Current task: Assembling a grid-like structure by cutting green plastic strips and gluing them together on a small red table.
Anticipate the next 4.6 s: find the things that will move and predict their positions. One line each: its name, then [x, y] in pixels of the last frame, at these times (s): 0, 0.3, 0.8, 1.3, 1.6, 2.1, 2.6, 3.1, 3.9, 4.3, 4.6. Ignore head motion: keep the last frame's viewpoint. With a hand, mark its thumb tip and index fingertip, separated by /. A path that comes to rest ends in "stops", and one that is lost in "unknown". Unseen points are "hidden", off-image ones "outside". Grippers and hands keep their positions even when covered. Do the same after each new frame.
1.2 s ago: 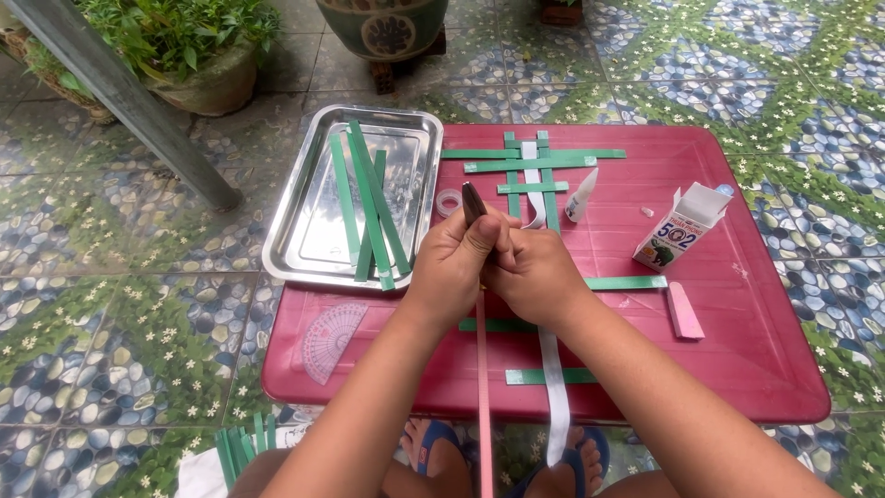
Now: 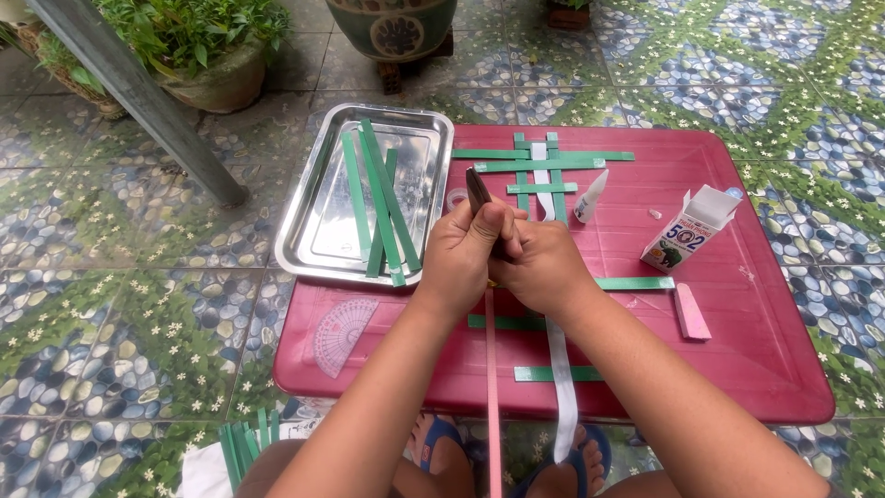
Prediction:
scissors with amber handles: [489, 228] [490, 229] [508, 236] [482, 234] [500, 234] [496, 242] [469, 242] [466, 234] [485, 237] [459, 241] [492, 237]
left hand: [496, 201]/[508, 237] [498, 204]/[509, 241] [516, 212]/[521, 248] [485, 208]/[499, 239] [508, 207]/[511, 250] [506, 219]/[512, 256] [464, 211]/[487, 247] [464, 200]/[482, 243] [490, 206]/[500, 249] [451, 208]/[474, 246] [509, 209]/[510, 253]
right hand: [485, 262]/[506, 265] [485, 263]/[504, 265] [485, 269]/[513, 270] [471, 263]/[500, 261] [480, 266]/[516, 269] [479, 272]/[511, 269] [458, 267]/[492, 261] [443, 269]/[475, 261] [467, 267]/[495, 261] [456, 267]/[484, 259] [478, 267]/[509, 264]

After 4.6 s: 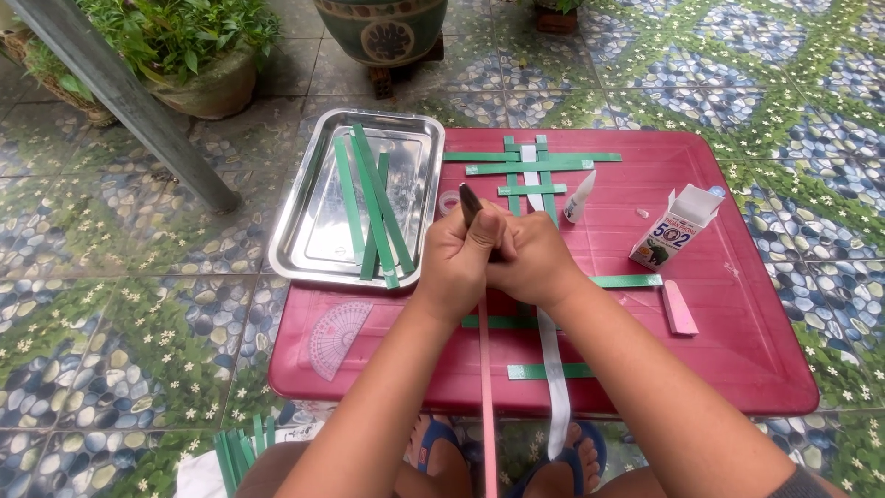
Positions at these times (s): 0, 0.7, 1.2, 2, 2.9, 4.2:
scissors with amber handles: [483, 237] [438, 241] [488, 235] [449, 224] [554, 222] [618, 294]
left hand: [498, 209]/[500, 252] [438, 203]/[454, 247] [512, 208]/[515, 252] [457, 187]/[467, 219] [483, 306]/[476, 258] [486, 310]/[477, 254]
right hand: [470, 266]/[500, 263] [437, 271]/[461, 257] [465, 264]/[510, 267] [434, 253]/[466, 259] [515, 228]/[517, 237] [593, 307]/[630, 321]

